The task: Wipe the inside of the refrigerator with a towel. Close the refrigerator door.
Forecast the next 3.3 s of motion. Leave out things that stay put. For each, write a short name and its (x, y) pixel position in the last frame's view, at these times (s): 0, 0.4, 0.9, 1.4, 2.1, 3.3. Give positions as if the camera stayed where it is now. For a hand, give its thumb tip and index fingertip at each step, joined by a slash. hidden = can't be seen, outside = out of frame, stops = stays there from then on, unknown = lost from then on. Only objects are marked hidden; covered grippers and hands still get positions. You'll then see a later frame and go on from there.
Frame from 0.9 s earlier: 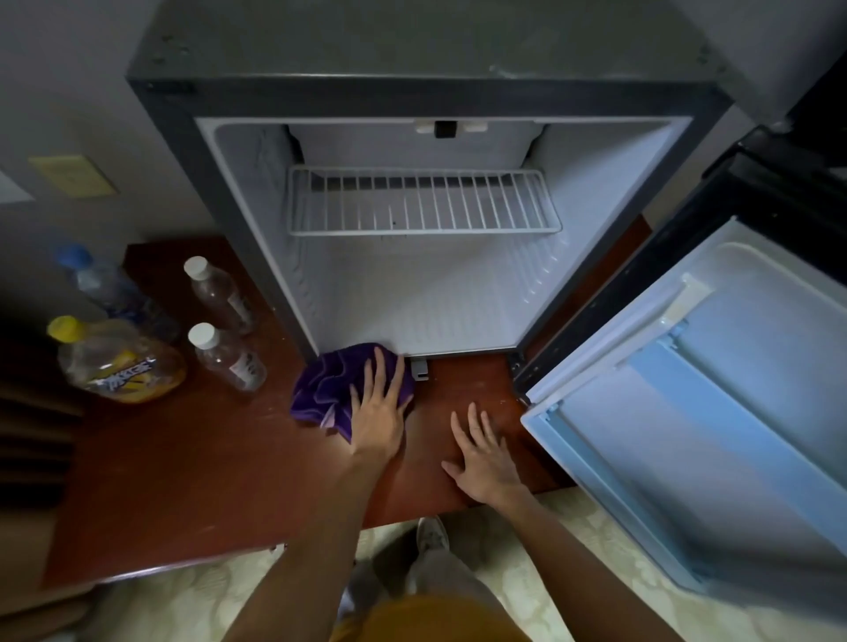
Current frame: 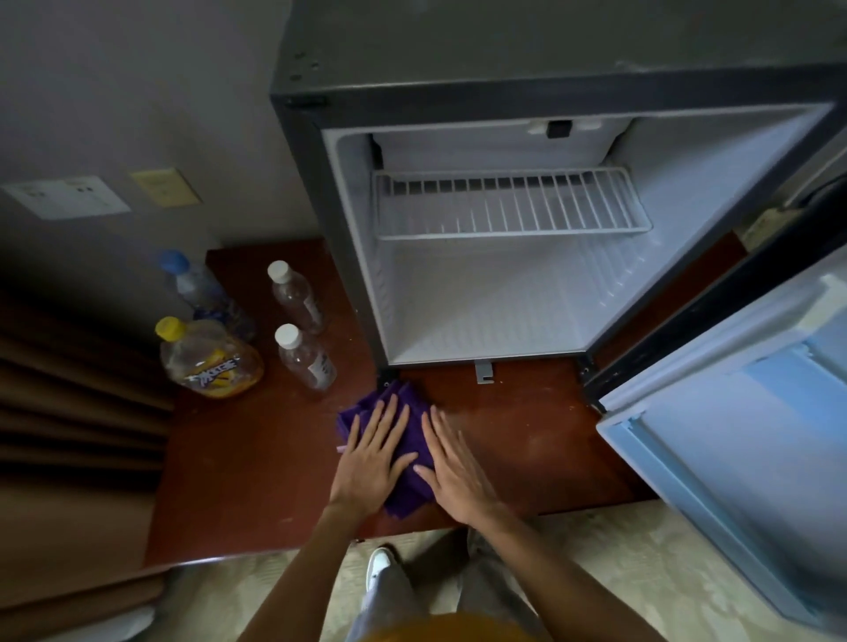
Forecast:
purple towel: (393, 443) (256, 490) (250, 510) (256, 528) stops
mini refrigerator door: (754, 424) (754, 424) (754, 424) outside (832, 599) (528, 300)
left hand: (412, 453)/(403, 409) (293, 496)/(285, 448) (297, 465)/(299, 447) (466, 566)/(474, 559) (719, 618)/(754, 567) (340, 184)/(365, 109)
right hand: (415, 466)/(427, 416) (303, 513)/(308, 452) (385, 481)/(387, 432) outside outside (503, 235)/(531, 122)

